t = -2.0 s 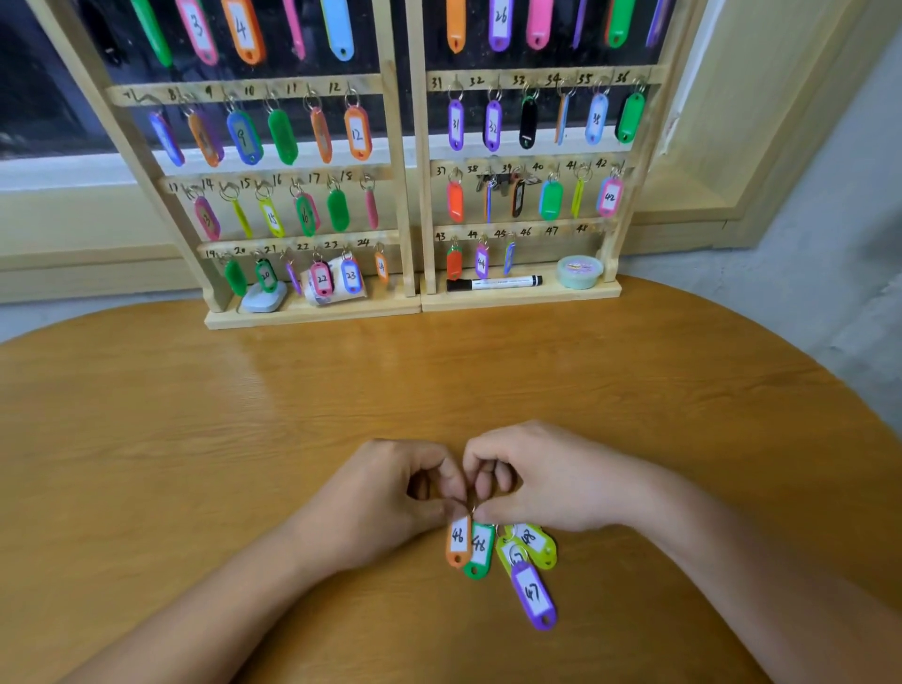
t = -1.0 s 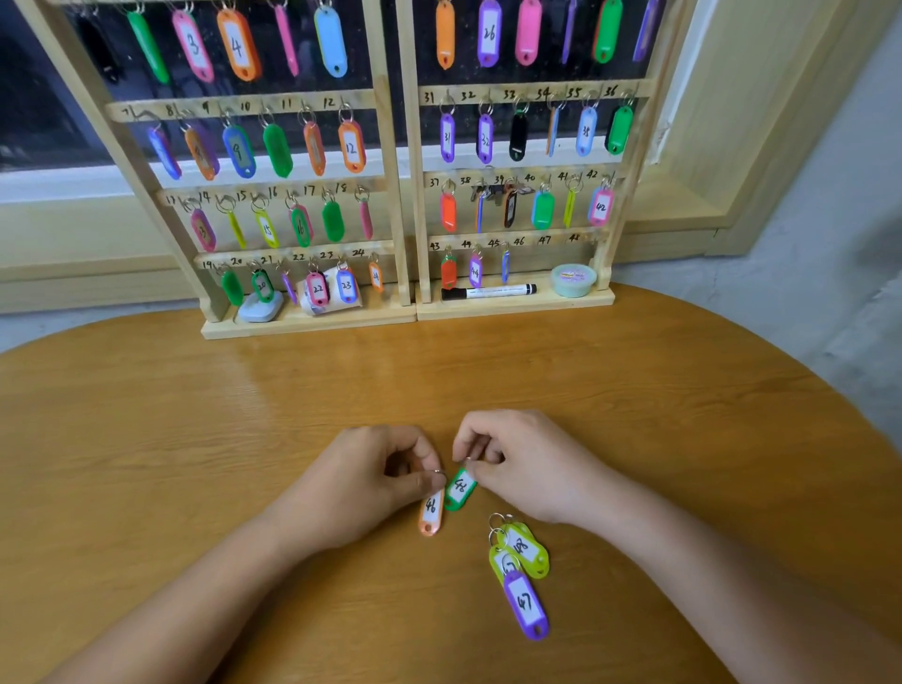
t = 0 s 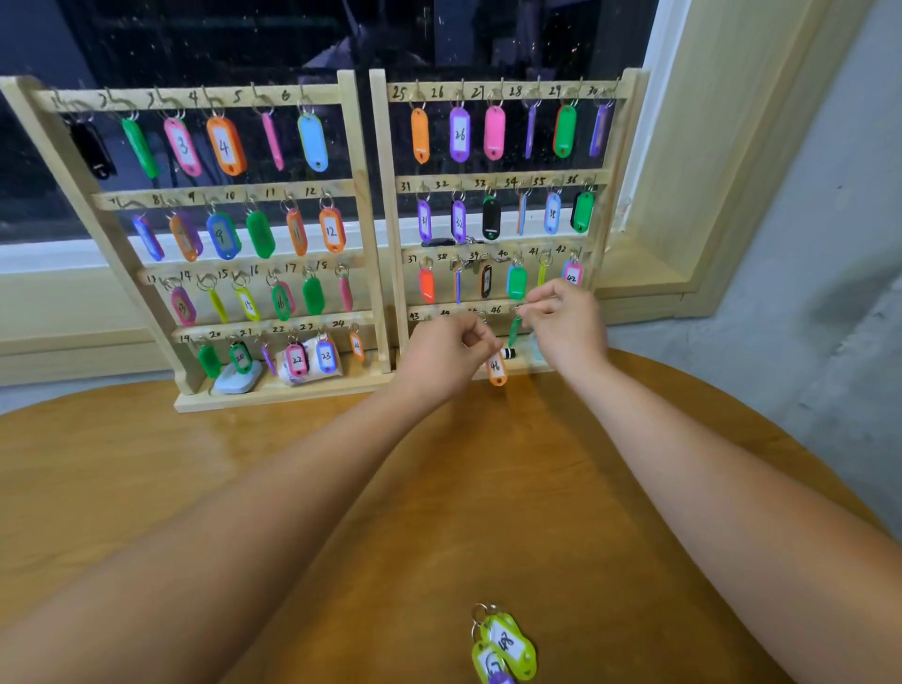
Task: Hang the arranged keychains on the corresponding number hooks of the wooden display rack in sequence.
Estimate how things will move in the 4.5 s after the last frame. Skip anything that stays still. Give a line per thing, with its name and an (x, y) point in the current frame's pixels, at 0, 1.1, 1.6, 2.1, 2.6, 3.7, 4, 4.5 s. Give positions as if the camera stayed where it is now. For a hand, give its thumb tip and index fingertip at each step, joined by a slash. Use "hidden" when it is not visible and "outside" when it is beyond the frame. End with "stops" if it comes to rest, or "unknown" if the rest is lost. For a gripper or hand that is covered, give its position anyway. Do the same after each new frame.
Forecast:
orange key tag numbered 46: (496, 369) (508, 332) stops
purple key tag numbered 47: (500, 678) (500, 678) (500, 678) outside (487, 619) (537, 322) hidden hidden
yellow key tag numbered 47: (488, 661) (488, 661) (488, 661) (490, 666) (467, 618) (523, 359) (538, 338) (534, 328)
left hand: (497, 341)/(488, 354) (487, 408)/(477, 398) (455, 602)/(449, 592) (485, 650)/(475, 625) (466, 593)/(455, 592) (521, 340)/(521, 346) (532, 317)/(534, 323) (532, 301)/(533, 308)
right hand: (522, 309)/(527, 304) (513, 492)/(511, 489) (486, 648)/(478, 610) (489, 681)/(513, 645) (498, 596)/(508, 596) (547, 305)/(543, 311) (551, 305)/(542, 313) (575, 392)/(567, 392)

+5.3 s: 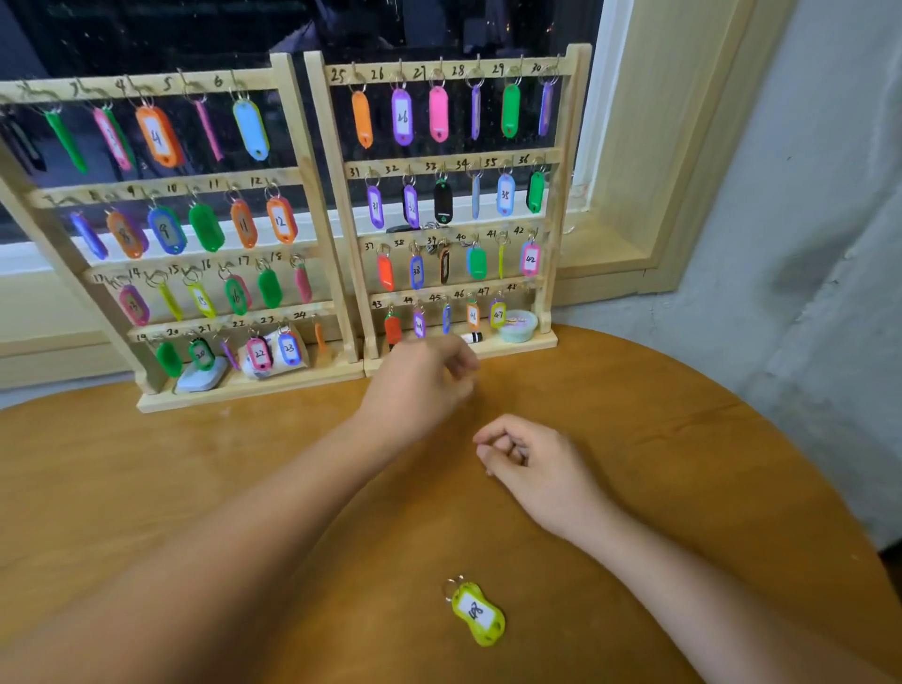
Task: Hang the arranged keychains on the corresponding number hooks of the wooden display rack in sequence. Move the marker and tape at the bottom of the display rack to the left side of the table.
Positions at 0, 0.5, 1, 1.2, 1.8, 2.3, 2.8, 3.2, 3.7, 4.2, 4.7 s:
yellow key tag numbered 48: (478, 611) (478, 611) (479, 607) (475, 596) (430, 490) (451, 451) (506, 344) (531, 303) (523, 306) stops
yellow key tag numbered 48: hidden hidden (481, 635) (476, 622) (519, 353) (526, 304) (529, 302) hidden hidden hidden hidden
white marker with black cap: (468, 338) (468, 338) (468, 338) (468, 338) (468, 338) (468, 338) (468, 338) (468, 338) (468, 338) (468, 338) (428, 334)
left hand: (469, 383)/(469, 371) (453, 566)/(455, 544) (455, 590)/(448, 570) (453, 568)/(442, 559) (426, 464)/(417, 470) (448, 420)/(444, 425) (505, 323)/(501, 328) (533, 279)/(526, 286) (496, 298)/(494, 299) (416, 365)/(417, 346) (426, 360)/(418, 346)
right hand: (482, 450)/(479, 448) (471, 570)/(472, 557) (472, 585)/(482, 591) (473, 570)/(482, 581) (533, 336)/(528, 339) (538, 288)/(534, 292) (543, 343)/(540, 339) (541, 354)/(535, 350) (538, 357)/(530, 347) (507, 345)/(526, 326) (488, 337)/(514, 323)

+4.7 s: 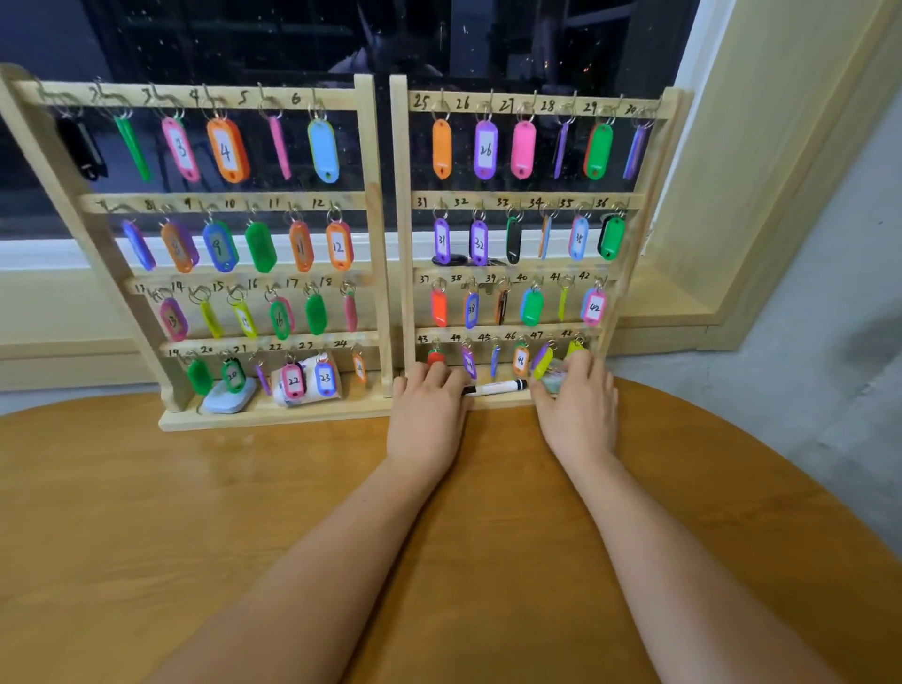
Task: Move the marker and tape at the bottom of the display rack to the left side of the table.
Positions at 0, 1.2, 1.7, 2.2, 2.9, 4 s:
white marker with black cap: (489, 388) (89, 467) (19, 457) (72, 426) (83, 439) (83, 439)
round pale green tape container: (554, 377) (212, 462) (96, 446) (115, 406) stops
small pale blue case: (228, 396) (228, 396) (228, 396) (228, 396) (228, 396) (108, 440)
white patterned paper cup: (307, 381) (307, 381) (307, 381) (307, 381) (307, 381) (208, 443)
left hand: (466, 403)/(459, 386) (119, 485)/(119, 472) (43, 473)/(38, 454) (108, 420)/(95, 412) (189, 416)/(179, 401) (126, 449)/(85, 430)
right hand: (535, 384)/(565, 372) (207, 485)/(235, 446) (126, 470)/(125, 450) (148, 448)/(139, 424) (299, 435)/(290, 427) (235, 477)/(223, 470)

